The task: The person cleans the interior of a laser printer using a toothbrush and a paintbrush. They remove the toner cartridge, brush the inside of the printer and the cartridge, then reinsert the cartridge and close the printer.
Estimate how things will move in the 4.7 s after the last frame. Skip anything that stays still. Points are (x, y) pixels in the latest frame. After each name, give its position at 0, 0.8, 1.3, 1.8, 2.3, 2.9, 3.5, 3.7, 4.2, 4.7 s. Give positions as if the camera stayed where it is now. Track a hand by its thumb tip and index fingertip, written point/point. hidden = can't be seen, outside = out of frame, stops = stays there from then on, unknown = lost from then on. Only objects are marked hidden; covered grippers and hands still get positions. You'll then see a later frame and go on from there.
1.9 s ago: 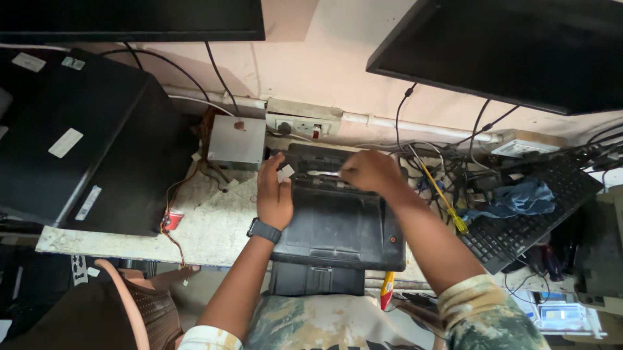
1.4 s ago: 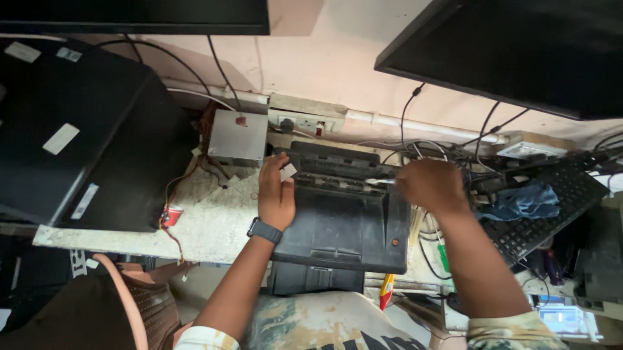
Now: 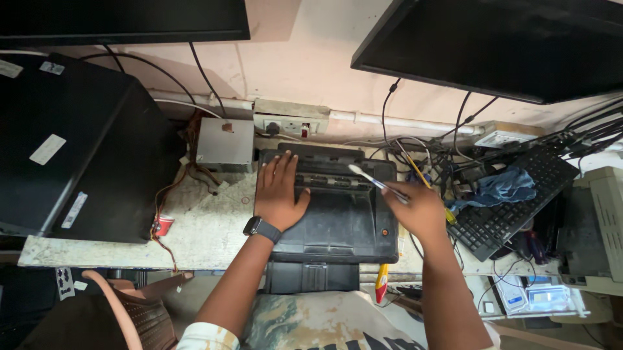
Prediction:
white and blue toothbrush: (378, 184) (353, 182) (331, 188) (352, 193) (356, 192) (330, 181) (339, 174) (344, 178) (324, 179) (330, 182)
left hand: (305, 190)/(293, 155) (297, 196)/(299, 175) (294, 189)/(288, 165) stops
right hand: (386, 194)/(390, 185) (357, 191)/(358, 180) (339, 197)/(339, 188) (356, 204)/(358, 196) (364, 204)/(366, 194) (343, 191)/(343, 182) (348, 177)/(349, 168) (352, 182)/(354, 175) (338, 186)/(337, 180) (340, 188)/(342, 183)

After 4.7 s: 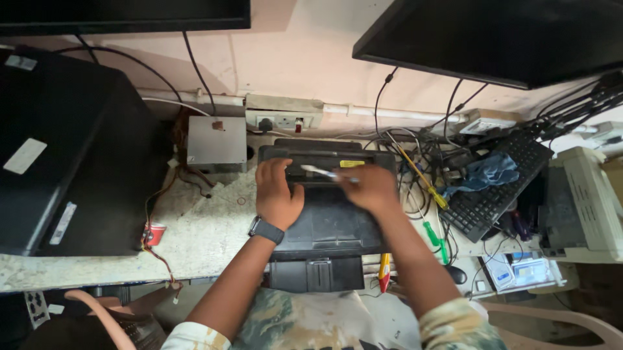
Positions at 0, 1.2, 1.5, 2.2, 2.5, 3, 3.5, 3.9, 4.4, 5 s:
white and blue toothbrush: (329, 174) (400, 184) (375, 184) (364, 185) (355, 165) (375, 157) (315, 152) (319, 160) (343, 179) (373, 181)
right hand: (339, 179)/(341, 174) (406, 191)/(407, 185) (382, 192)/(382, 186) (374, 193)/(373, 188) (363, 172)/(364, 167) (386, 161)/(383, 155) (324, 157)/(324, 152) (329, 164)/(329, 160) (354, 187)/(355, 183) (378, 194)/(378, 187)

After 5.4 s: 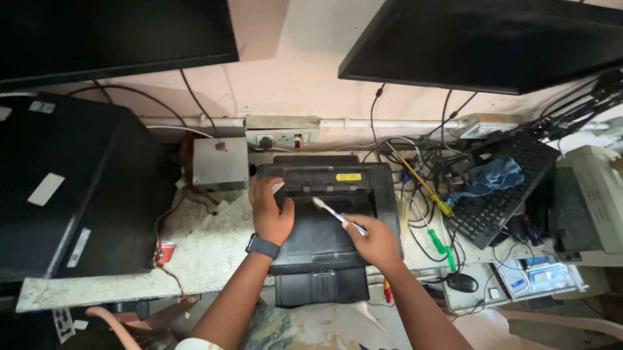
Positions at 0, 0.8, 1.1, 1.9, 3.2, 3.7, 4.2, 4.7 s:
white and blue toothbrush: (339, 216) (300, 189) (305, 198) (309, 228) (305, 254) (301, 246) (307, 253) (322, 268)
right hand: (352, 222)/(352, 215) (303, 200)/(301, 196) (311, 210)/(308, 200) (319, 233)/(317, 233) (313, 269)/(314, 269) (298, 253)/(295, 247) (303, 260)/(301, 249) (329, 280)/(312, 259)

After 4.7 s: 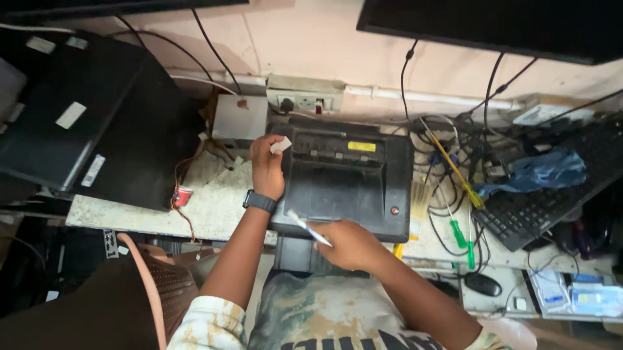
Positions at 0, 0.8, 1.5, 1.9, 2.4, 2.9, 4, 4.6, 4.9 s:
white and blue toothbrush: (311, 229) (307, 225) (303, 222) (354, 227) (320, 230) (364, 179) (351, 175) (373, 187) (360, 162)
left hand: (280, 150)/(281, 140) (287, 155)/(283, 143) (287, 155)/(285, 143) (288, 156)/(286, 143) (287, 155)/(285, 143) (288, 156)/(285, 144) (287, 156)/(285, 143) (288, 155)/(285, 142) (292, 159)/(289, 143)
right hand: (315, 242)/(303, 219) (334, 257)/(326, 231) (328, 255)/(322, 227) (378, 261)/(373, 237) (345, 261)/(338, 242) (377, 207)/(378, 187) (364, 214)/(367, 186) (387, 212)/(392, 192) (369, 193)/(371, 186)

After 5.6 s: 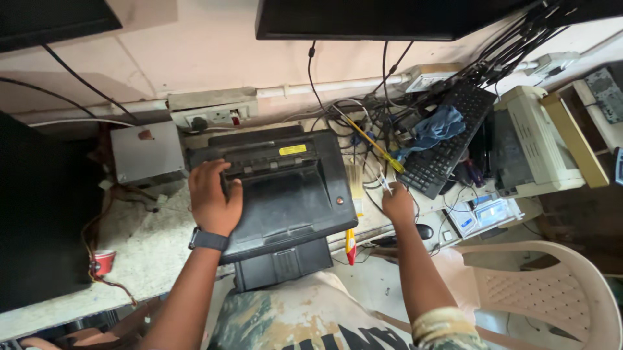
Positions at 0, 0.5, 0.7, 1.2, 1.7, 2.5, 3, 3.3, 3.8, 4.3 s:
white and blue toothbrush: (386, 185) (372, 178) stops
paintbrush with yellow and red handle: (353, 226) (357, 220) (361, 218) (396, 231) (319, 179) (177, 195) (202, 201) (183, 189) (166, 186) (162, 199)
left hand: (235, 182)/(227, 166) (233, 185)/(225, 169) (233, 183)/(224, 168) (234, 183)/(226, 169) (229, 183)/(219, 169) (226, 178)/(220, 161) (226, 184)/(216, 155) (225, 190)/(210, 156) (228, 186)/(219, 155) (223, 188)/(215, 154)
right hand: (384, 188)/(390, 183) (339, 238)/(359, 228) (347, 232)/(356, 235) (427, 195)/(435, 182) (389, 185)/(390, 185) (274, 175)/(288, 182) (268, 179)/(277, 180) (303, 145)/(307, 154) (267, 169)/(276, 171) (266, 179)/(278, 181)

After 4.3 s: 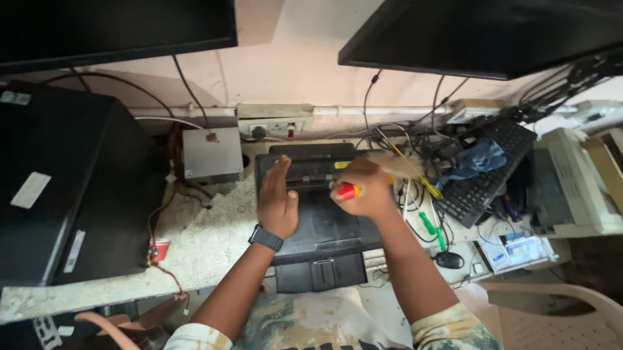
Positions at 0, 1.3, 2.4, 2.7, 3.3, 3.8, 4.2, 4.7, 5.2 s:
paintbrush with yellow and red handle: (375, 177) (378, 200) (339, 204) (360, 163) (345, 184) (346, 198) (368, 189) (413, 195) (360, 203)
left hand: (294, 190)/(287, 160) (283, 184)/(279, 161) (286, 184)/(278, 163) (279, 183)/(270, 160) (283, 185)/(273, 161) (287, 187)/(274, 162) (288, 187)/(277, 165) (286, 187)/(276, 164) (278, 190)/(273, 166)
right hand: (335, 188)/(345, 190) (381, 196)/(379, 193) (336, 196)/(333, 172) (366, 160)/(360, 138) (345, 178)/(335, 160) (346, 196)/(339, 171) (372, 203)/(366, 181) (414, 210)/(416, 189) (362, 213)/(361, 193)

